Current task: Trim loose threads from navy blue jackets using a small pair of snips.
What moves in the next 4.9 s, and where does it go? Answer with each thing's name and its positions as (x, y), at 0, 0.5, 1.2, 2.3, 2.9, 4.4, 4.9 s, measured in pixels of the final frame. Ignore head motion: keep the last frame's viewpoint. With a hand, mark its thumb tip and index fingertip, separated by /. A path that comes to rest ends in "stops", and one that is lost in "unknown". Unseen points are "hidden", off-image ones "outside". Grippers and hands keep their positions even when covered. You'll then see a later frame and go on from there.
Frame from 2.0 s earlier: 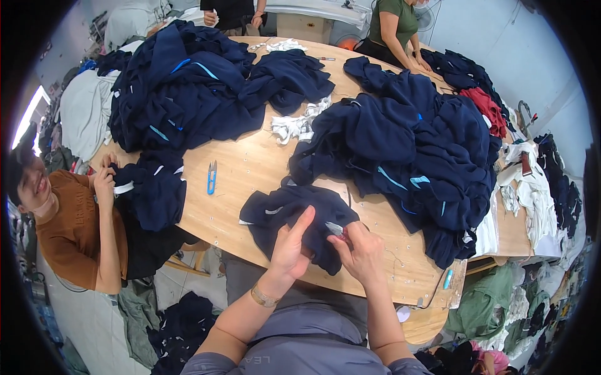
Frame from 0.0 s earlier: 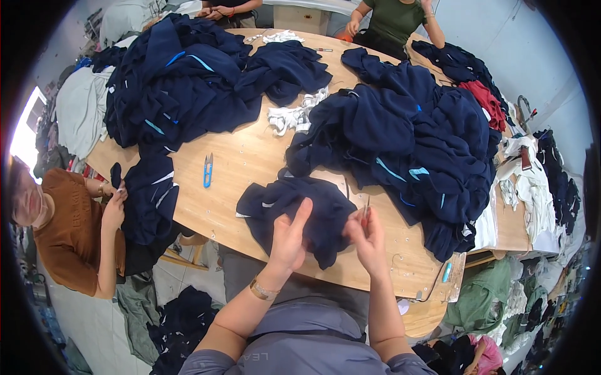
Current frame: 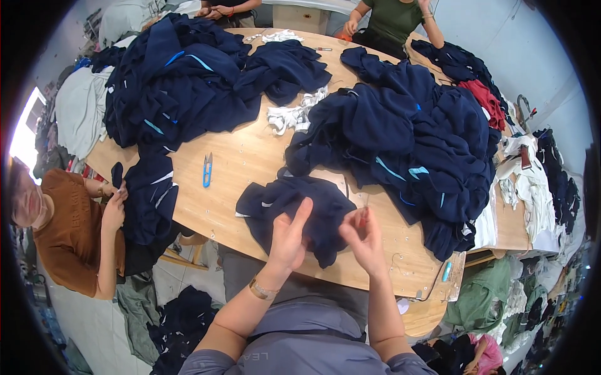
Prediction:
navy garment with white stripes: (299, 211) (297, 209) (298, 208) (297, 206) (298, 206) (335, 103) (321, 81)
red-handled thread snips: (364, 215) (367, 211) (377, 224) (341, 228) (341, 227) (498, 78) (481, 48)
left hand: (308, 202)/(318, 200) (305, 208)/(319, 213) (316, 211)/(323, 210) (306, 206)/(320, 206) (315, 213)/(316, 207) (255, 60)/(225, 59) outside/(200, 1)
right hand: (342, 224)/(352, 225) (335, 225)/(353, 223) (335, 237)/(357, 235) (332, 232)/(347, 237) (332, 234)/(349, 236) (474, 98)/(483, 79) (474, 68)/(472, 53)

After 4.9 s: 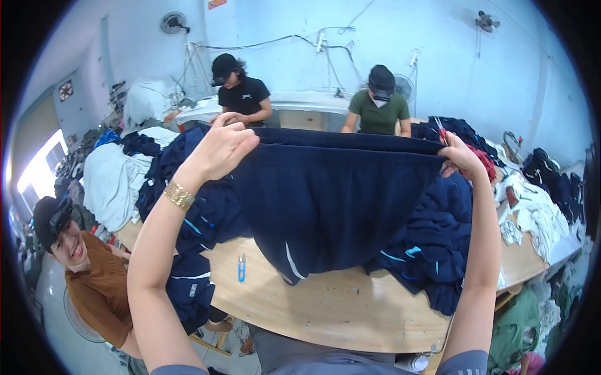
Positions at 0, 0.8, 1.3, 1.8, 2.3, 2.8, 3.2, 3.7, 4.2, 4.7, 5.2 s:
navy garment with white stripes: (329, 199) (311, 283) (311, 281) (309, 279) (308, 274) (311, 279) (316, 269) (339, 261) (334, 259) stops
red-handled thread snips: (442, 134) (405, 304) (323, 303) (338, 305) (335, 298) (327, 293) (344, 280) (351, 279) (341, 277) stops
left hand: (255, 138)/(244, 145) (297, 354)/(293, 349) (305, 320)/(313, 323) (294, 308)/(302, 310) (298, 305)/(305, 308) (314, 314)/(312, 315) (291, 293)/(298, 293) (315, 263)/(332, 262) (307, 266)/(327, 267) (311, 271)/(328, 272) (311, 274)/(327, 276)
right hand: (439, 154)/(436, 141) (384, 313)/(398, 308) (323, 309)/(324, 301) (322, 310)/(332, 305) (317, 316)/(332, 309) (315, 309)/(326, 301) (323, 297)/(339, 293) (348, 283)/(359, 283) (334, 282)/(348, 282) (334, 285)/(349, 283) (339, 281)/(352, 280)

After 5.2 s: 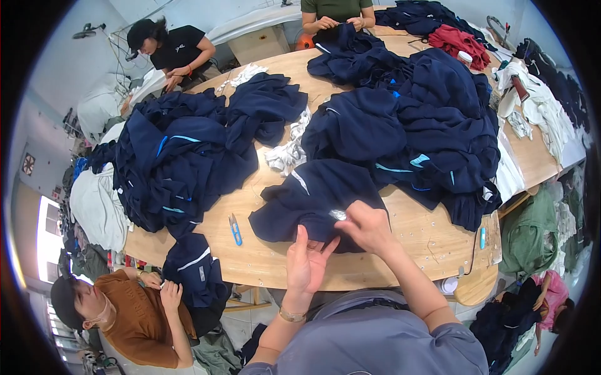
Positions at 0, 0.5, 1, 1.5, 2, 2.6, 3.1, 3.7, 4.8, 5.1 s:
navy garment with white stripes: (319, 201) (320, 222) (322, 224) (319, 217) (315, 218) (315, 226) (316, 225) (312, 232) (307, 230) (307, 230)
red-handled thread snips: (341, 217) (394, 206) (403, 217) (361, 216) (352, 269) (346, 197) (357, 173) (378, 198) (359, 197) (349, 213)
left hand: (299, 228)/(320, 223) (291, 301)/(285, 300) (292, 236)/(289, 237) (314, 240)/(322, 245) (325, 247)/(326, 242) (335, 304)/(331, 295) (262, 207)/(255, 203) (282, 250)/(279, 247) (297, 220)/(293, 217) (301, 231)/(299, 225)
right hand: (336, 224)/(352, 217) (376, 213)/(389, 215) (395, 219)/(401, 217) (351, 226)/(363, 221) (339, 269)/(344, 263) (332, 209)/(349, 202) (345, 171)/(356, 168) (362, 208)/(372, 203) (338, 213)/(350, 210) (340, 222)/(351, 222)

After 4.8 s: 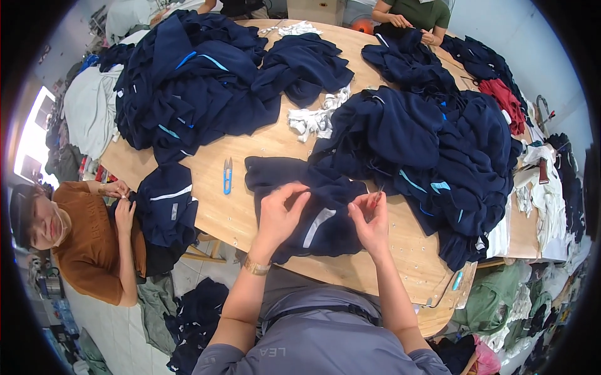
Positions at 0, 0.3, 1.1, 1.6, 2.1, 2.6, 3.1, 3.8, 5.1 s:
red-handled thread snips: (377, 196) (364, 208) (332, 221) (339, 224) (330, 223) (332, 219) (326, 224) (326, 222) (327, 218)
left hand: (305, 194)/(303, 189) (310, 207)/(309, 200) (308, 213)/(308, 197) (305, 211)/(304, 192) (307, 213)/(306, 194) (307, 211)/(302, 187) (314, 212)/(310, 188) (308, 205)/(304, 190) (300, 201)/(298, 189)
right hand: (351, 203)/(363, 204) (354, 214)/(361, 218) (327, 230)/(345, 220) (334, 230)/(350, 222) (327, 230)/(346, 221) (327, 229)/(345, 222) (324, 235)/(342, 225) (324, 231)/(342, 223) (321, 226)/(342, 219)

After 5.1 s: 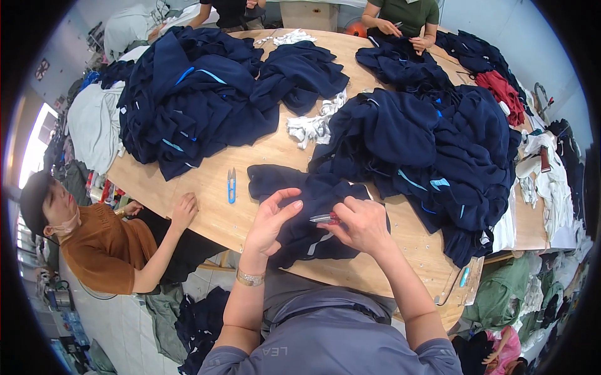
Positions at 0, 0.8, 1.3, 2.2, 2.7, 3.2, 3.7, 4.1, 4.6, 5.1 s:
navy garment with white stripes: (316, 206) (316, 205) (314, 204) (314, 208) (313, 209) (330, 218) (333, 219) (337, 231) (345, 229) (348, 225)
red-handled thread snips: (328, 219) (328, 220) (329, 213) (372, 198) (386, 207) (463, 224) (477, 231) (413, 211) (387, 215) (396, 197)
left hand: (301, 204)/(300, 192) (304, 204)/(300, 191) (304, 204)/(300, 189) (317, 216)/(312, 203) (320, 232)/(316, 228) (309, 215)/(308, 210) (277, 168)/(269, 168) (317, 282)/(309, 280) (300, 225)/(297, 226) (329, 197)/(328, 213)
right hand: (322, 227)/(342, 219) (321, 228)/(342, 219) (323, 221)/(342, 217) (351, 208)/(362, 207) (366, 210)/(375, 210) (441, 248)/(450, 238) (463, 227)/(469, 232) (394, 216)/(402, 217) (368, 215)/(380, 219) (369, 204)/(384, 208)

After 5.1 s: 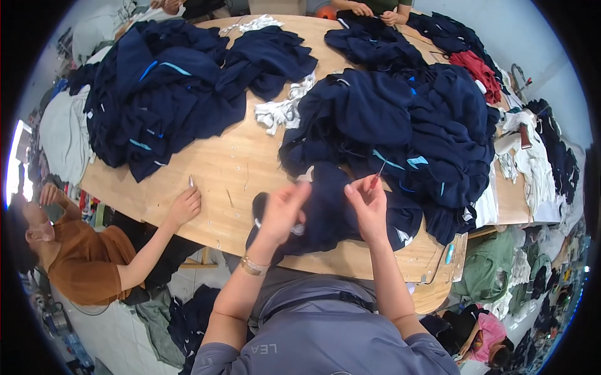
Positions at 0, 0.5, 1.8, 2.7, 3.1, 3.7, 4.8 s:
navy garment with white stripes: (327, 211) (310, 206) (292, 203) (295, 193) (294, 195) (298, 191) (300, 193)
red-handled thread snips: (376, 179) (378, 199) (377, 208) (357, 199) (377, 193) (368, 199) (340, 223)
left hand: (305, 183)/(306, 200) (295, 208)/(296, 211) (300, 213)/(312, 217) (293, 199)/(316, 208) (289, 201)/(315, 203) (278, 200)/(306, 203) (306, 208)/(309, 203)
right hand: (347, 188)/(364, 191) (350, 207)/(363, 210) (345, 217)/(364, 215) (328, 211)/(349, 206) (343, 206)/(361, 204) (357, 207)/(365, 211) (322, 232)/(329, 223)

